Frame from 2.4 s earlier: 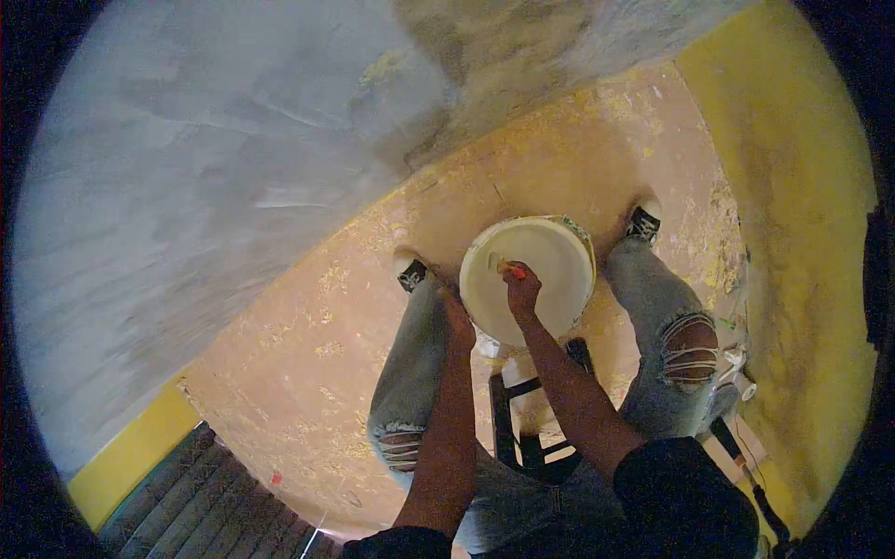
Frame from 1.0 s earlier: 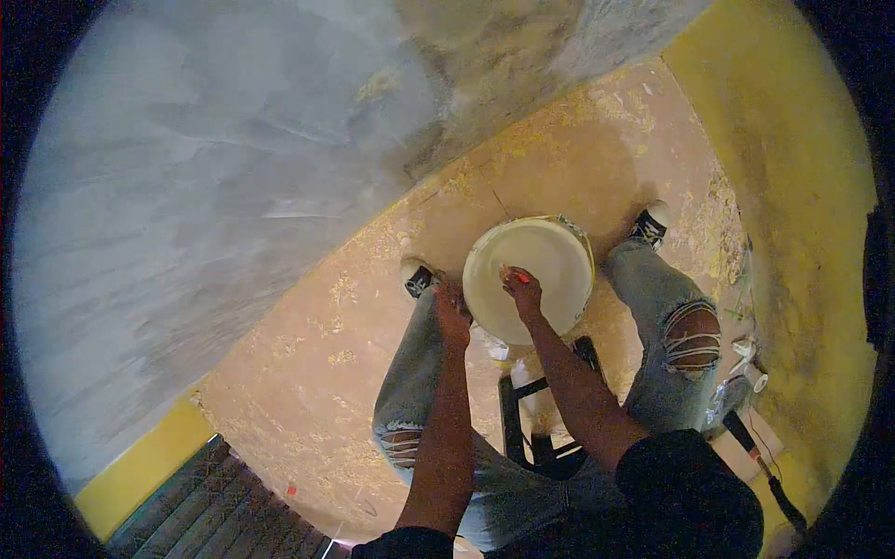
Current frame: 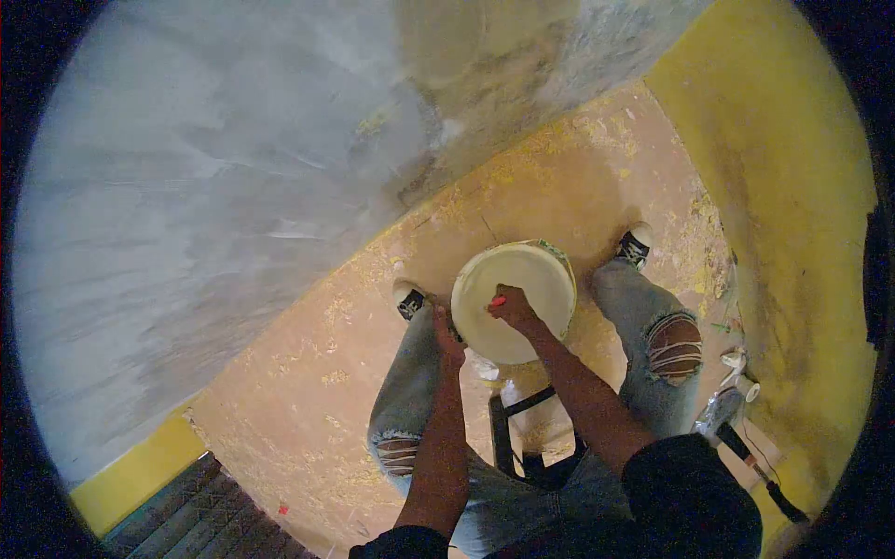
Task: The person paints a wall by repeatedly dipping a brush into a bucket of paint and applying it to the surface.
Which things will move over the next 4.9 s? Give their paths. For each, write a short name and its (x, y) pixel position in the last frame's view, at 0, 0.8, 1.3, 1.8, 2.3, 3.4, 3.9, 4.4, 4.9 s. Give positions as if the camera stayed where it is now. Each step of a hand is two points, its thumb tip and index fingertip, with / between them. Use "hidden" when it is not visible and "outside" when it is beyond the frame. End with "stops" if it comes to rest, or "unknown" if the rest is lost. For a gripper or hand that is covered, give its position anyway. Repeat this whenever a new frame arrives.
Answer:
paintbrush with orange-red handle: (496, 303) (498, 312) (515, 321) (503, 319) (438, 230) (429, 201) (431, 215) (420, 213) (416, 221)
left hand: (440, 309)/(456, 299) (438, 312)/(450, 305) (450, 308)/(449, 298) (421, 304)/(411, 294) (436, 260)/(420, 250) (431, 261)/(415, 257) (443, 255)/(430, 248) (444, 256)/(430, 251) (446, 263)/(436, 263)
right hand: (489, 307)/(496, 303) (489, 312)/(498, 312) (523, 311)/(521, 311) (524, 334)/(515, 328) (444, 241)/(451, 238) (437, 211)/(439, 214) (437, 221)/(443, 223) (424, 222)/(429, 225) (415, 234)/(421, 235)

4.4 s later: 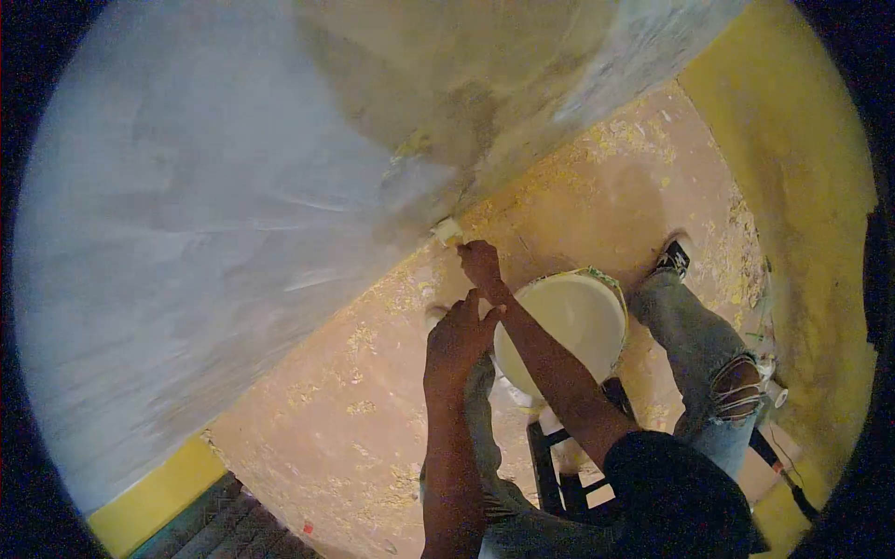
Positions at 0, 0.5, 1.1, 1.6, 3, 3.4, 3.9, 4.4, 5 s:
paintbrush with orange-red handle: (454, 239) (447, 246) (470, 224) (497, 211) (468, 239) (463, 233) (474, 225) stops
left hand: (501, 310)/(479, 299) (503, 317)/(487, 313) (510, 318)/(488, 318) (513, 317)/(494, 316) (518, 311)/(500, 301) (520, 312)/(502, 301) (523, 312)/(507, 303) (533, 311)/(513, 298) (538, 310)/(519, 300)
right hand: (460, 250)/(465, 252) (447, 260)/(453, 260) (478, 239)/(483, 233) (510, 228)/(509, 238) (469, 246)/(478, 249) (465, 244)/(474, 246) (481, 230)/(485, 241) stops

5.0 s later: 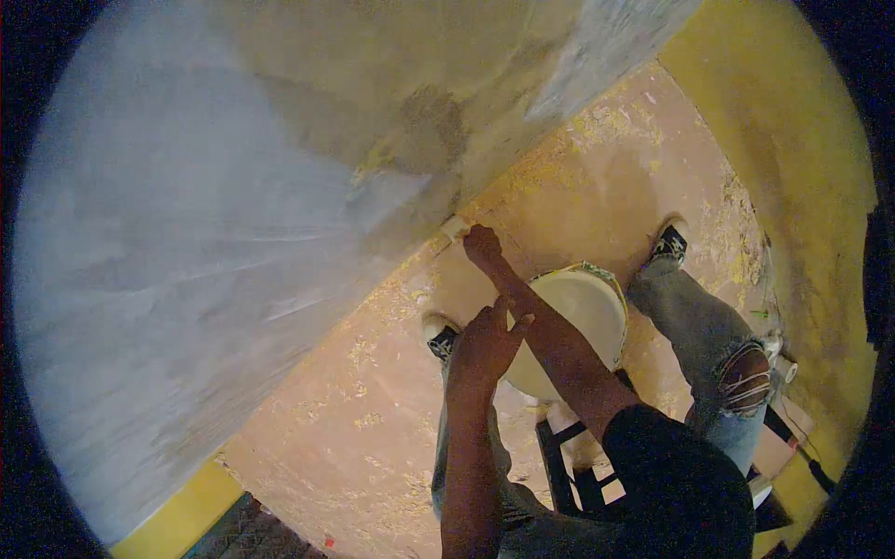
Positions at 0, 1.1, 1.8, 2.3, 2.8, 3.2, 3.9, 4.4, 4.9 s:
paintbrush with orange-red handle: (461, 232) (537, 138) (478, 149) (507, 198) (602, 85) (554, 178) (551, 139) outside (523, 171)
left hand: (529, 316)/(509, 306) (528, 324)/(506, 308) (529, 323)/(505, 307) (528, 322)/(505, 305) (547, 317)/(523, 299) (557, 308)/(534, 290) (563, 282)/(550, 272) (526, 225)/(536, 231) (537, 212)/(547, 221)
right hand: (463, 237)/(472, 238) (543, 180)/(528, 185) (531, 215)/(523, 238) (522, 208)/(517, 217) (620, 126)/(592, 135) (560, 185)/(561, 193) (570, 159)/(561, 160) (737, 59)/(711, 95) (534, 191)/(532, 187)

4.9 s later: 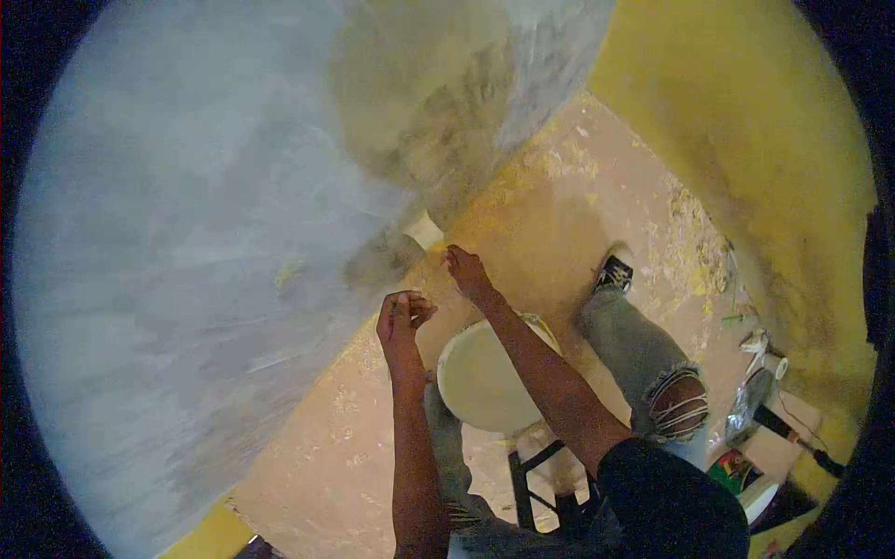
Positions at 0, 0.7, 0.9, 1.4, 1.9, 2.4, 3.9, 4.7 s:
paintbrush with orange-red handle: (435, 242) (414, 227) (432, 246) (411, 246) (442, 277) (409, 254) (411, 270) (403, 247)
left hand: (401, 295)/(416, 298) (381, 303)/(401, 300) (387, 298)/(405, 296) (390, 300)/(407, 299) (386, 299)/(403, 300) (354, 312)/(376, 308) (357, 311)/(380, 307) (354, 315)/(373, 310)
right hand: (446, 257)/(446, 254) (431, 243)/(430, 241) (442, 259)/(442, 254) (431, 259)/(439, 267) (439, 278)/(448, 279) (424, 274)/(425, 276) (421, 284)/(421, 279) (420, 262)/(429, 273)

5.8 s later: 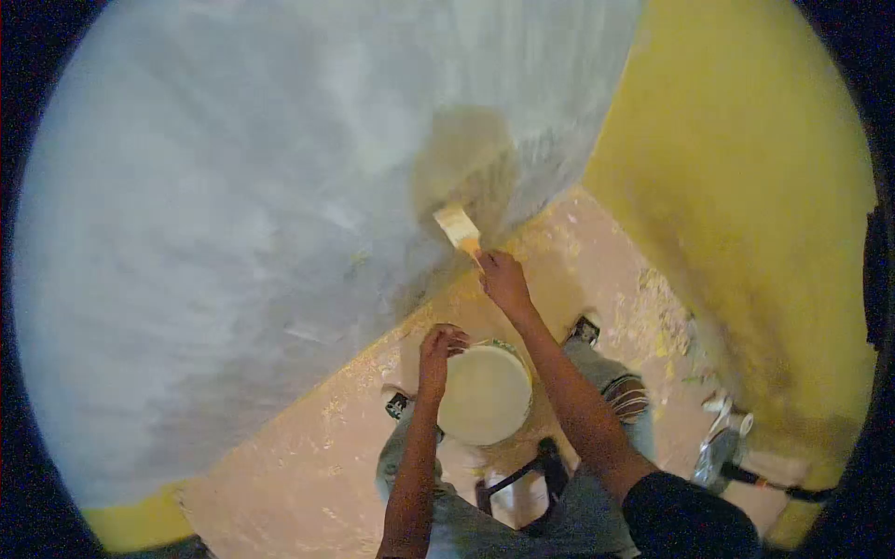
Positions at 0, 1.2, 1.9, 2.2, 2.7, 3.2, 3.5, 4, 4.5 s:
paintbrush with orange-red handle: (467, 240) (472, 391) (539, 412) (570, 427) (581, 401) (571, 391) (570, 386) (575, 376) (616, 381)
black-framed stool: (523, 486) (538, 490) (568, 448) stops
left hand: (443, 327)/(451, 331) (488, 422)/(491, 409) (560, 434)/(560, 422) (590, 442)/(591, 433) (566, 454)/(567, 444) (564, 447)/(560, 437) (563, 442)/(558, 434) (555, 447)/(548, 429) (581, 436)/(577, 418)
right hand: (477, 256)/(480, 266) (520, 494)/(513, 489) (560, 413)/(548, 421) (581, 435)/(570, 436) (586, 412)/(574, 411) (578, 404)/(569, 399) (577, 406)/(571, 396) (583, 394)/(581, 388) (631, 394)/(627, 382)

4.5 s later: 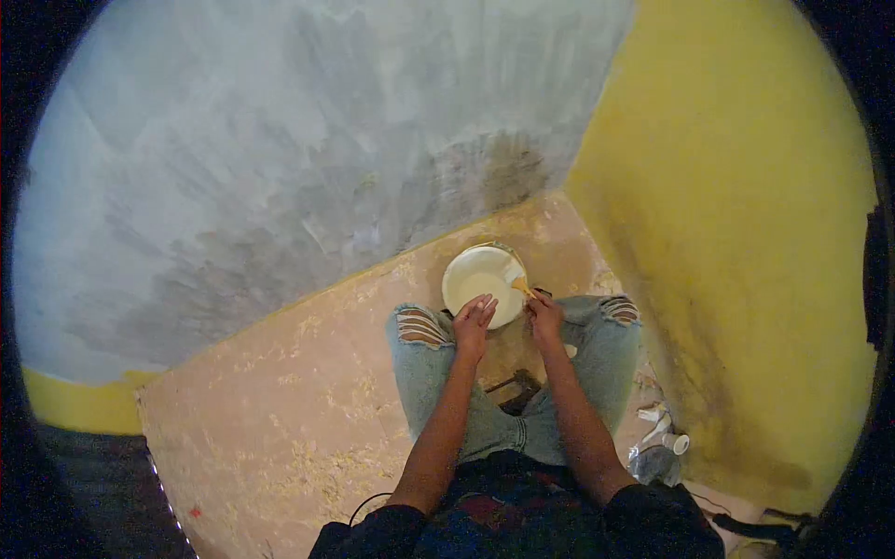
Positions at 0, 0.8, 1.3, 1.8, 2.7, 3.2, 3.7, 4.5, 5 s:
paintbrush with orange-red handle: (520, 284) (516, 266) (482, 271) (472, 273) (472, 274) (481, 274) (478, 278) (475, 285) (471, 265)
left hand: (481, 303)/(483, 295) (464, 269)/(469, 266) (458, 286)/(444, 271) (464, 288)/(444, 270) (459, 306)/(446, 300) (460, 298)/(450, 293) (461, 302)/(450, 297) (460, 306)/(448, 310) (458, 305)/(456, 303)
right hand: (530, 297)/(530, 290) (528, 269)/(532, 268) (485, 272)/(485, 270) (470, 274)/(473, 271) (470, 275)/(474, 273) (481, 269)/(483, 273) (477, 276)/(480, 277) (480, 278)/(480, 282) (467, 266)/(472, 266)

